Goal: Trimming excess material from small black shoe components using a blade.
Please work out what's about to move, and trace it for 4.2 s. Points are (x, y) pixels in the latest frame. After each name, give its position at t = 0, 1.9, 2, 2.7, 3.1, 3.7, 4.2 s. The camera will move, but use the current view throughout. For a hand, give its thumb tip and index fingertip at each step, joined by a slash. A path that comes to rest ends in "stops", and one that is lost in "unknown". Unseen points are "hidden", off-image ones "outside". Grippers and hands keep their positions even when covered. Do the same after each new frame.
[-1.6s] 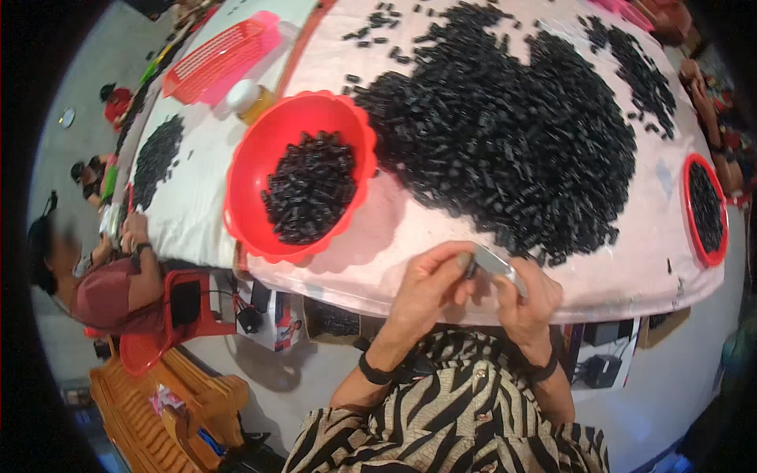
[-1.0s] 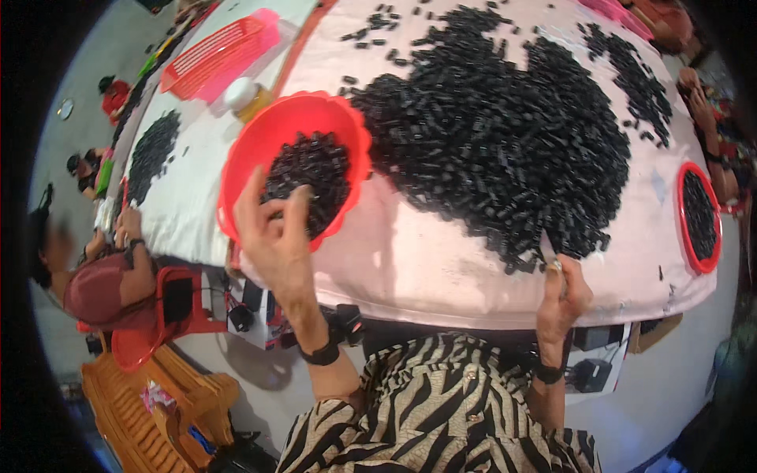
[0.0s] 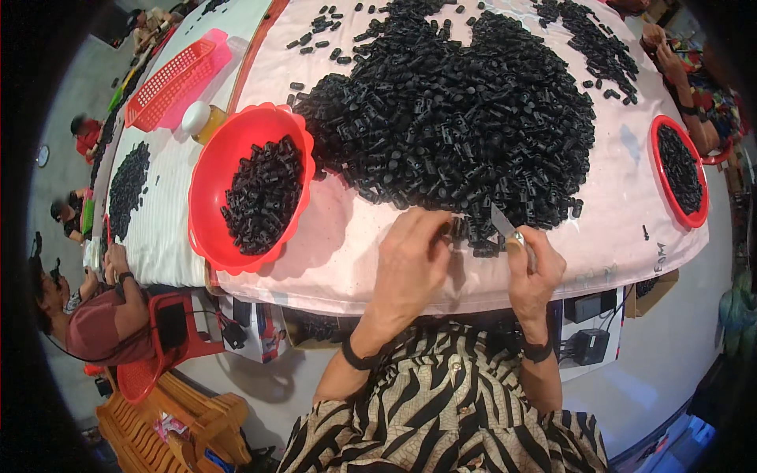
silver metal trimming blade: (506, 227) (470, 239) (468, 240) (450, 250) (444, 259) (432, 266) (431, 267)
small black shoe component: (455, 227) (412, 248) (412, 249) (418, 250) stops
left hand: (439, 239)/(443, 215) (404, 251)/(413, 235) (405, 253)/(413, 237) (409, 249)/(417, 237) (407, 251)/(419, 229) (401, 256)/(414, 237) (402, 253)/(415, 239)
right hand: (505, 241)/(516, 234) (474, 251)/(487, 240) (470, 253)/(483, 242) (456, 259)/(467, 246) (446, 271)/(461, 254) (438, 275)/(451, 255) (437, 275)/(452, 256)

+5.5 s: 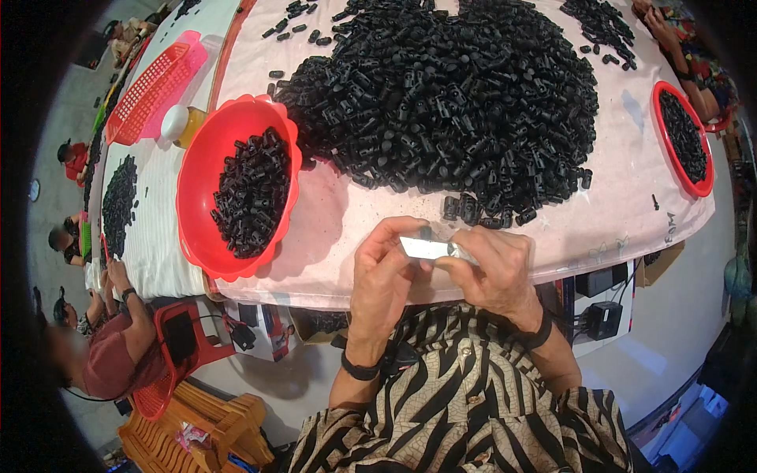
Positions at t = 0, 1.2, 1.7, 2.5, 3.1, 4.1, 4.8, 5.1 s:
silver metal trimming blade: (433, 250) (432, 245) (451, 233) (438, 254) (434, 251) (497, 211) (486, 212) (489, 212)
small black shoe component: (451, 208) (451, 208) (451, 208) (451, 208) (451, 208) (451, 208) (436, 211) (435, 203)
left hand: (414, 243)/(421, 225) (416, 246)/(423, 220) (410, 238)/(420, 223) (406, 243)/(420, 221) (410, 243)/(423, 226) (440, 228)/(434, 201) (429, 224)/(433, 197) (413, 229)/(415, 211)
right hand: (443, 259)/(454, 237) (440, 253)/(457, 235) (455, 244)/(471, 228) (443, 266)/(459, 242) (441, 261)/(455, 240) (499, 227)/(507, 214) (491, 228)/(502, 214) (491, 228)/(502, 215)

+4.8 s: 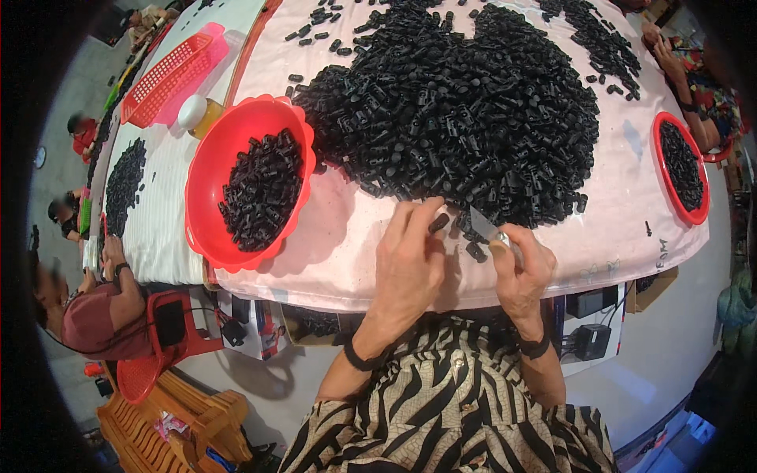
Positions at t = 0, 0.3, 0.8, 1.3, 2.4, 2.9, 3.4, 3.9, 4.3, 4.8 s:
silver metal trimming blade: (486, 227) (489, 227) (484, 227) (486, 230) (481, 230) (480, 231) (443, 260) (439, 256) (441, 253) (458, 243)
small black shoe component: (439, 222) (439, 215) (450, 215) (411, 237) (419, 246) (422, 245) (425, 238) (427, 239) (433, 239) (425, 250)
left hand: (431, 234)/(437, 209) (416, 238)/(419, 220) (446, 224)/(443, 206) (403, 240)/(414, 216) (418, 251)/(423, 228) (420, 253)/(426, 226) (411, 243)/(424, 223) (414, 246)/(424, 229) (420, 248)/(430, 231) (414, 248)/(425, 232)
right hand: (490, 242)/(501, 230) (490, 242)/(501, 231) (489, 242)/(500, 231) (486, 243)/(500, 231) (482, 243)/(497, 232) (481, 244)/(495, 232) (451, 270)/(466, 252) (447, 267)/(462, 251) (447, 263)/(462, 248) (464, 254)/(479, 239)

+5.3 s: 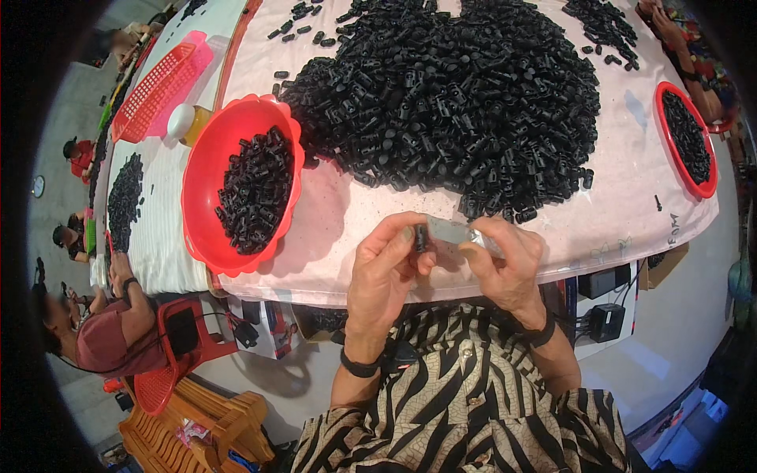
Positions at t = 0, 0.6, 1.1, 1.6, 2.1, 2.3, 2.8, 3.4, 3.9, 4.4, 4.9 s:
silver metal trimming blade: (454, 232) (465, 232) (459, 232) (623, 177) (682, 168) (706, 187) (710, 191) (714, 212) (711, 210) (737, 201) hidden
left hand: (405, 233)/(423, 219) (415, 245)/(414, 231) (248, 211)/(242, 194) (416, 241)/(422, 231) (453, 316)/(457, 308) (429, 302)/(425, 287) (414, 291)/(397, 275) (452, 301)/(430, 273) (462, 322)/(452, 279) (474, 304)/(461, 264) (435, 248)/(450, 245)
right hand: (460, 244)/(477, 224) (468, 241)/(480, 226) (470, 244)/(475, 230) (628, 210)/(614, 213) (673, 198)/(655, 201) (691, 213)/(672, 208) (691, 217)/(677, 202) (696, 229)/(671, 220) (693, 233)/(668, 209) (714, 226)/(688, 193) (715, 203)/(689, 168)

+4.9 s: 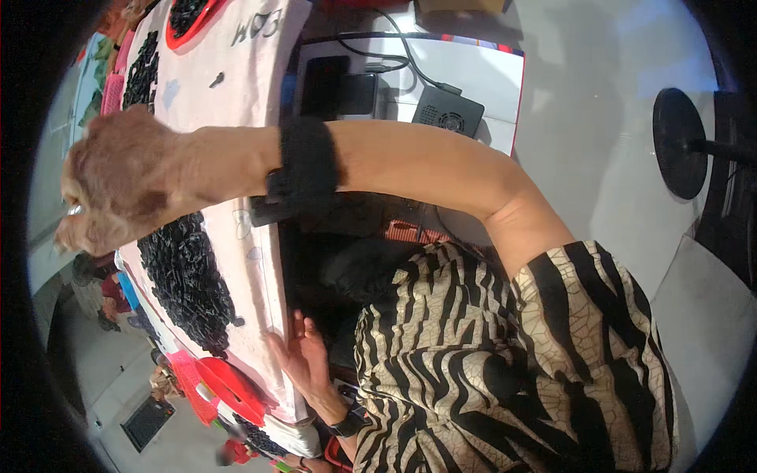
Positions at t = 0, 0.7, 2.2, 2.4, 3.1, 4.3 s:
silver metal trimming blade: hidden hidden (141, 322) (149, 315) (185, 225) (194, 166)
left hand: (264, 338)/(281, 313) (246, 368)/(248, 341) (323, 314)/(317, 305) (329, 317)/(323, 308) (266, 273)/(263, 266) (282, 221)/(282, 215)
right hand: (84, 250)/(107, 205) (87, 246)/(97, 202) (146, 318)/(162, 300) (153, 315)/(159, 298) (180, 242)/(199, 216) (195, 179)/(221, 171)

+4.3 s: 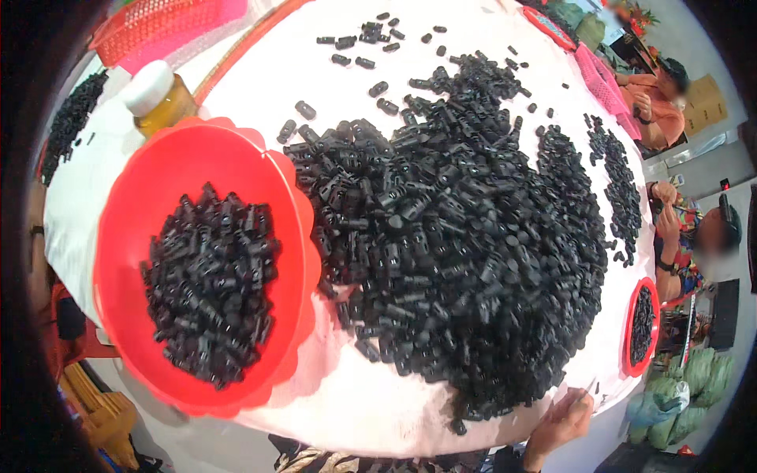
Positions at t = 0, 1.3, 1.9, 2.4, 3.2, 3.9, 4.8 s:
silver metal trimming blade: (589, 389) (571, 357) (569, 352) (565, 356) (564, 365) (548, 373) (565, 367)
small black shoe component: hidden (390, 471) (374, 467) (371, 453) (404, 417) (402, 411) (417, 409)
left hand: (435, 304)/(437, 297) outside/(397, 458) outside/(380, 447) (365, 461)/(381, 436) (397, 422)/(413, 400) (398, 418)/(403, 389) (407, 414)/(420, 386)
right hand: (585, 399)/(570, 397) (570, 374)/(561, 369) (570, 373)/(560, 367) (564, 373)/(558, 368) (563, 381)/(556, 376) (546, 387)/(552, 385) (566, 381)/(563, 377)

